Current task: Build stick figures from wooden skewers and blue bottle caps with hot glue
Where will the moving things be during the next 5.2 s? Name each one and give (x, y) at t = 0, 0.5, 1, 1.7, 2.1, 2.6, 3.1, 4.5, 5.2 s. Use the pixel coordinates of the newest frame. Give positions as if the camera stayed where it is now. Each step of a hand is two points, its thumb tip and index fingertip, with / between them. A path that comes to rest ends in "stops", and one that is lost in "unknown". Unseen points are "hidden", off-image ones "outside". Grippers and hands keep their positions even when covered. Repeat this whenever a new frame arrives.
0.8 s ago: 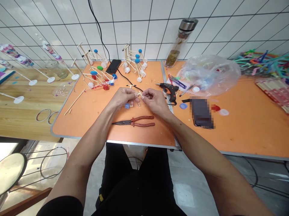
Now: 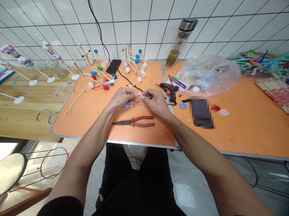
left hand: (144, 96)/(138, 98) (143, 96)/(138, 98) (144, 96)/(138, 99) (144, 95)/(138, 97) (140, 93)/(137, 95) (141, 92)/(137, 95) (143, 92)/(138, 96) (142, 93)/(136, 95) (141, 93)/(137, 92)
right hand: (141, 97)/(142, 98) (141, 97)/(142, 98) (141, 98)/(142, 99) (141, 96)/(141, 97) (143, 89)/(144, 94) (144, 88)/(143, 93) (141, 96)/(141, 96) (142, 95)/(143, 97) (144, 95)/(145, 90)

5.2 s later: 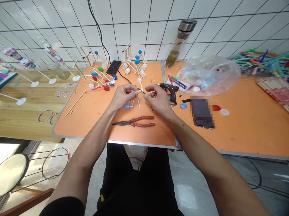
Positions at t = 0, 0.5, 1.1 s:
right hand: (145, 96)/(145, 90) (147, 94)/(147, 90) (148, 88)/(147, 91)

